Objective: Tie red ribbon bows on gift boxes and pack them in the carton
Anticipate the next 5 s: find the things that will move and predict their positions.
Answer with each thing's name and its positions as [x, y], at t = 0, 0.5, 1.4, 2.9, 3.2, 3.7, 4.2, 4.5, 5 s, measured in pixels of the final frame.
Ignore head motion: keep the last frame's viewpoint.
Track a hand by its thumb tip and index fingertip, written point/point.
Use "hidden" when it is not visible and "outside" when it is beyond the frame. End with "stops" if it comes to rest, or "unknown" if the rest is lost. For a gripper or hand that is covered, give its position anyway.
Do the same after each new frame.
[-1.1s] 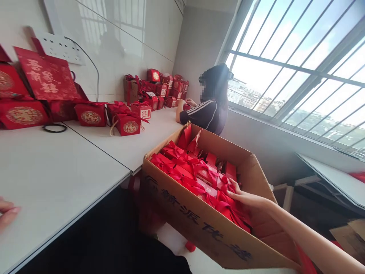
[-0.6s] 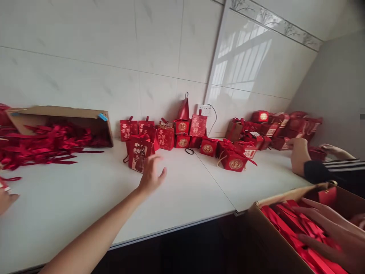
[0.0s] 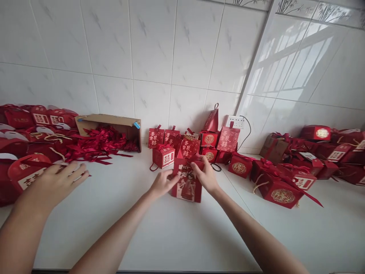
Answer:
red gift box with wedding couple illustration: [187, 180] [187, 189] [187, 191] [189, 194] stops
left hand: [179, 177]/[177, 180] [185, 175]/[182, 175] [186, 174]/[188, 176] [185, 178]/[193, 168] [185, 177]/[191, 168] [187, 179]/[194, 169] [187, 179]/[186, 165] [188, 179]/[185, 170] [187, 179]/[186, 173]
right hand: [192, 163]/[194, 160] [190, 181]/[196, 172] [190, 182]/[192, 181] [192, 179]/[194, 182] [193, 179]/[194, 181] [192, 180]/[195, 182] [192, 181]/[194, 182] stops

